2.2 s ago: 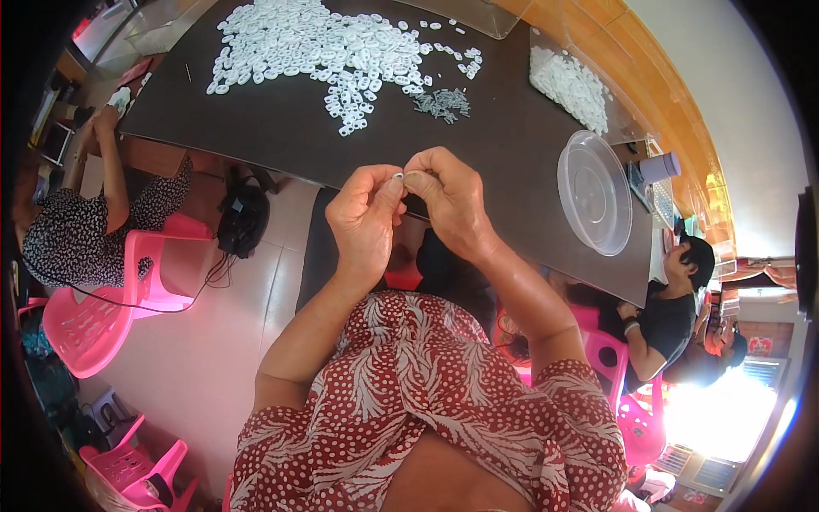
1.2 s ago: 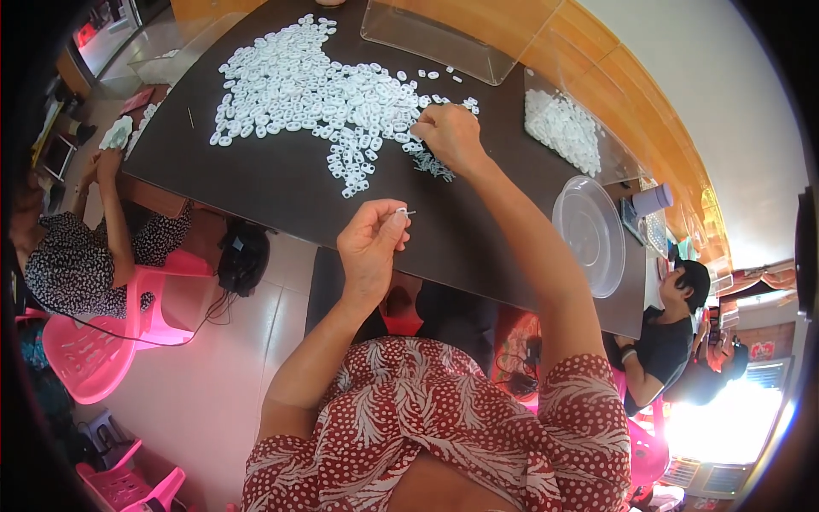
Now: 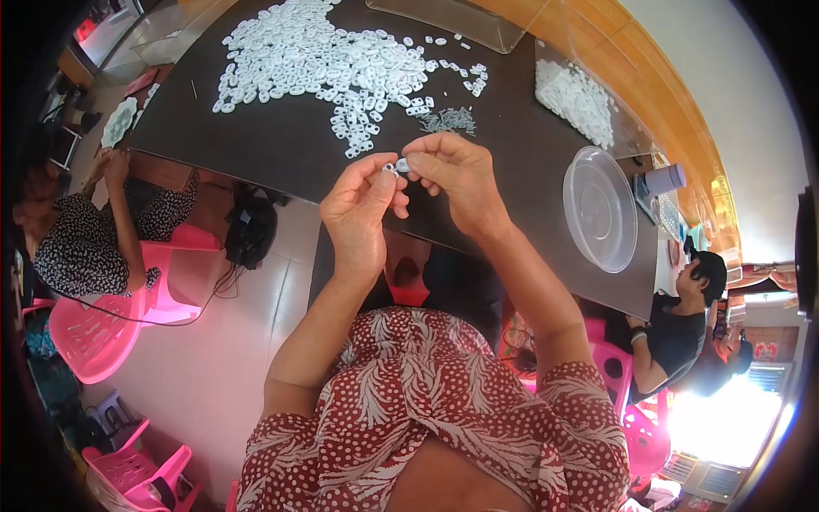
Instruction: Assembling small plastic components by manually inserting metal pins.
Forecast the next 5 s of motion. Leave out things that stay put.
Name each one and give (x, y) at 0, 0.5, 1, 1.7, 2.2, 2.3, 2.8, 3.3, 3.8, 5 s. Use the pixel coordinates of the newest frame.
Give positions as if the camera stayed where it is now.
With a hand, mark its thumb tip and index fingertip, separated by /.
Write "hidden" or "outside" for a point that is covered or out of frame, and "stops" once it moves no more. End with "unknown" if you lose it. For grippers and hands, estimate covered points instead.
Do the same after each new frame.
small white plastic buckle insert: (389, 168) (396, 182) (394, 195) (399, 197) (401, 199) (401, 199) (403, 196) (403, 192) (409, 208) (402, 218)
white oval plastic ring: (403, 165) (409, 178) (420, 185) (415, 187) (411, 192) (410, 192) (407, 195) (409, 195) (411, 201) (401, 210)
small metal pin: (395, 169) (403, 183) (405, 191) (407, 194) hidden hidden hidden hidden hidden hidden
left hand: (389, 173)/(391, 157) (396, 187)/(401, 174) (396, 199)/(399, 186) (402, 200)/(404, 188) (406, 205)/(405, 189) (406, 204)/(406, 187) (401, 198)/(403, 183) (399, 193)/(404, 181) (397, 198)/(404, 189) (387, 214)/(393, 196)
right hand: (414, 157)/(410, 152) (418, 174)/(409, 165) (427, 182)/(418, 172) (423, 183)/(415, 175) (421, 185)/(418, 183) (418, 188)/(414, 182) (418, 193)/(413, 188) (415, 207)/(413, 190) (416, 216)/(417, 194) (403, 230)/(411, 203)

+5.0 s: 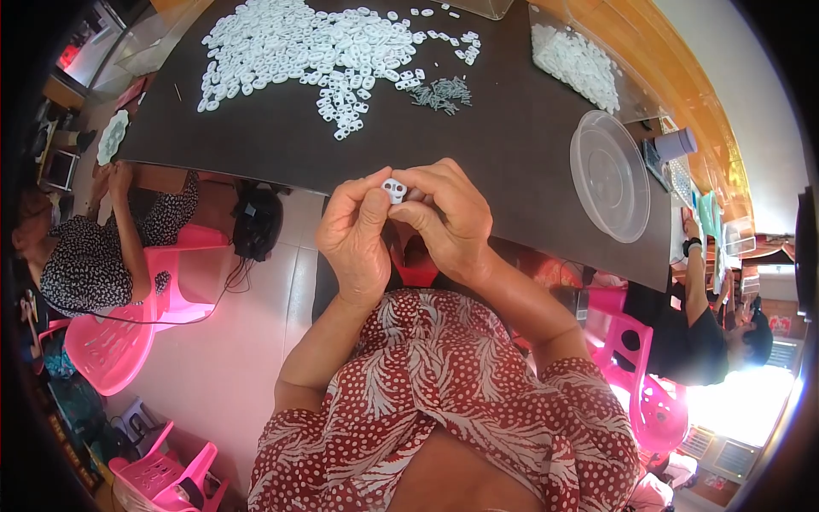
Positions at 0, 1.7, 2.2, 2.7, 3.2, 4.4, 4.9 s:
small white plastic buckle insert: (395, 196) (395, 189) (610, 27) hidden hidden hidden hidden
white oval plastic ring: (394, 188) (395, 188) (610, 27) hidden hidden hidden hidden
left hand: (379, 193)/(384, 174) (379, 192)/(391, 180) (397, 150)/(393, 135) (401, 114)/(401, 100) (409, 111)/(407, 106) (404, 68)/(414, 62) (413, 71)/(420, 71)
right hand: (398, 209)/(404, 180) (398, 191)/(408, 175) (609, 28)/(612, 27) (506, 57)/(502, 52) (458, 78)/(455, 71) (451, 105)/(452, 105) (454, 105)/(454, 105)

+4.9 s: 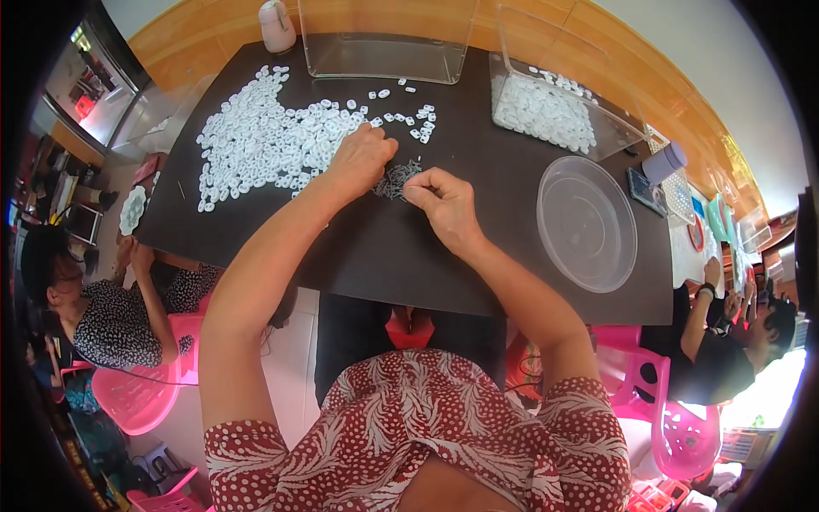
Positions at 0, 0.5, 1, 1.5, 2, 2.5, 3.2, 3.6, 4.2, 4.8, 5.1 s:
small white plastic buckle insert: hidden (360, 181) (351, 235) (345, 252) (347, 264) (342, 269) (349, 274) (348, 269) (356, 262) (357, 243) (354, 241)
small metal pin: hidden hidden (368, 233) (355, 257) (356, 262) (356, 268) (357, 273) hidden hidden (366, 242) (363, 239)
left hand: (376, 158)/(382, 157) (353, 183)/(356, 182) (347, 233)/(352, 233) (343, 250)/(347, 252) (342, 263)/(346, 256) (341, 269)/(345, 260) (347, 275)/(349, 264) (348, 274)/(348, 265) (355, 266)/(358, 257) (355, 247)/(359, 235) (354, 244)/(357, 232)
right hand: (409, 191)/(410, 190) (408, 188)/(408, 188) (378, 232)/(380, 230) (365, 252)/(366, 252) (366, 262)/(367, 261) (367, 266)/(365, 264) (363, 271)/(364, 272) (363, 270)/(363, 270) (366, 262)/(369, 262) (361, 165)/(366, 164) (356, 170)/(362, 166)

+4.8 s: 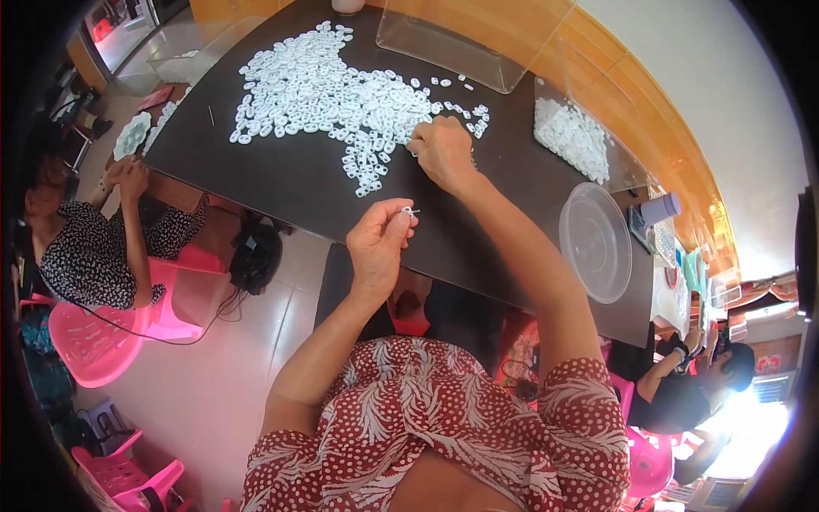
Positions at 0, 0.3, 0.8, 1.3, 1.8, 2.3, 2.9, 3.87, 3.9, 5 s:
small white plastic buckle insert: (407, 210) (405, 208) (401, 211) (403, 217) (406, 223) (405, 222) (406, 223) (412, 236) (410, 236) (403, 245)
white oval plastic ring: hidden (402, 142) (424, 191) (419, 207) (414, 208) (409, 210) (409, 218) (412, 227) (411, 229) (404, 241)
right hand: (413, 140)/(417, 140) (408, 143)/(414, 141) (431, 191)/(428, 182) (428, 208)/(427, 198) (422, 209)/(422, 199) (418, 214)/(416, 204) (415, 227)/(416, 216) (414, 243)/(419, 224) (414, 244)/(419, 225) (397, 254)/(416, 233)

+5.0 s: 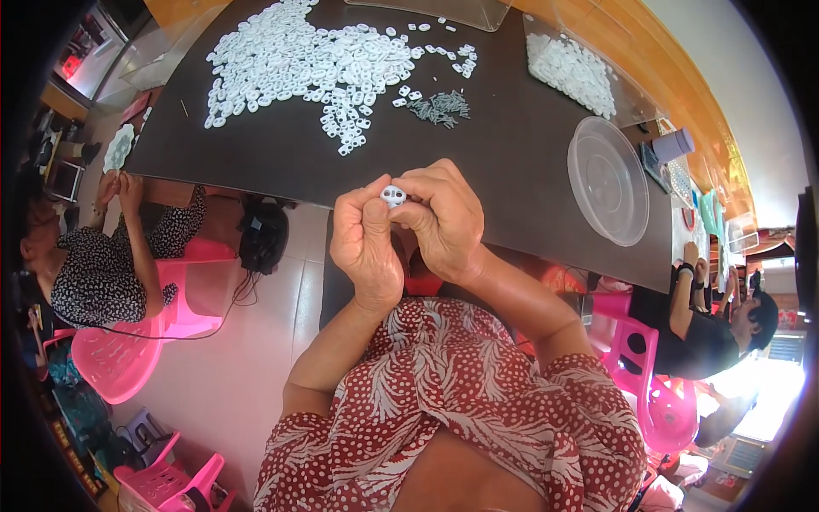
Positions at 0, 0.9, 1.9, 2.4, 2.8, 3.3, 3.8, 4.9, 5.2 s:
small white plastic buckle insert: (393, 200) (387, 199) (389, 200) (556, 47) hidden hidden hidden hidden hidden
white oval plastic ring: (393, 195) (387, 195) (389, 199) (556, 47) hidden hidden hidden hidden hidden
left hand: (375, 203)/(385, 186) (364, 205)/(379, 192) (376, 204)/(386, 195) (391, 130)/(403, 115) (402, 130)/(424, 120) (385, 121)/(397, 107) (377, 114)/(383, 100) (389, 100)/(384, 96) (400, 130)/(396, 127)
right hand: (388, 211)/(404, 184) (386, 208)/(396, 184) (387, 202)/(398, 189) (555, 61)/(557, 51) (593, 25)/(594, 22) (471, 114)/(470, 110) (422, 149)/(427, 147) (429, 143)/(436, 139) (428, 141)/(430, 133)

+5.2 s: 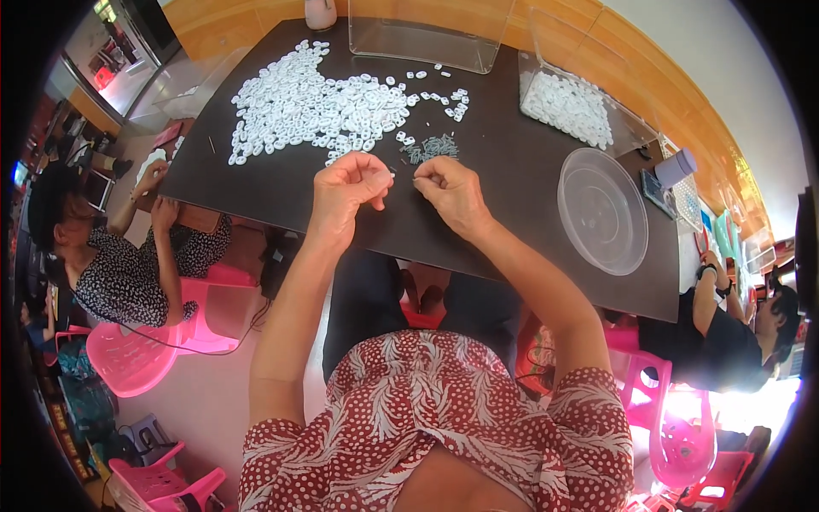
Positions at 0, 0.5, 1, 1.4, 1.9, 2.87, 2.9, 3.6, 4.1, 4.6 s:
small white plastic buckle insert: (389, 175) (383, 196) (384, 208) (387, 213) (386, 215) (383, 224) (383, 224) (381, 217) (388, 208) (390, 202)
small metal pin: (413, 179) (400, 193) (395, 208) (395, 214) (393, 215) (389, 222) (389, 222) (389, 216) (393, 208) (398, 200)
left hand: (387, 173)/(385, 170) (383, 191)/(386, 187) (385, 213)/(384, 192) (385, 220)/(384, 196) (383, 220)/(380, 193) (386, 229)/(380, 201) (386, 229)/(379, 201) (382, 222)/(373, 198) (388, 214)/(385, 190) (389, 204)/(394, 193)
right hand: (419, 182)/(421, 175) (409, 196)/(407, 187) (402, 212)/(402, 197) (400, 215)/(400, 202) (399, 217)/(398, 206) (397, 221)/(395, 205) (396, 223)/(395, 207) (396, 217)/(393, 209) (406, 204)/(406, 200) (421, 113)/(420, 109)

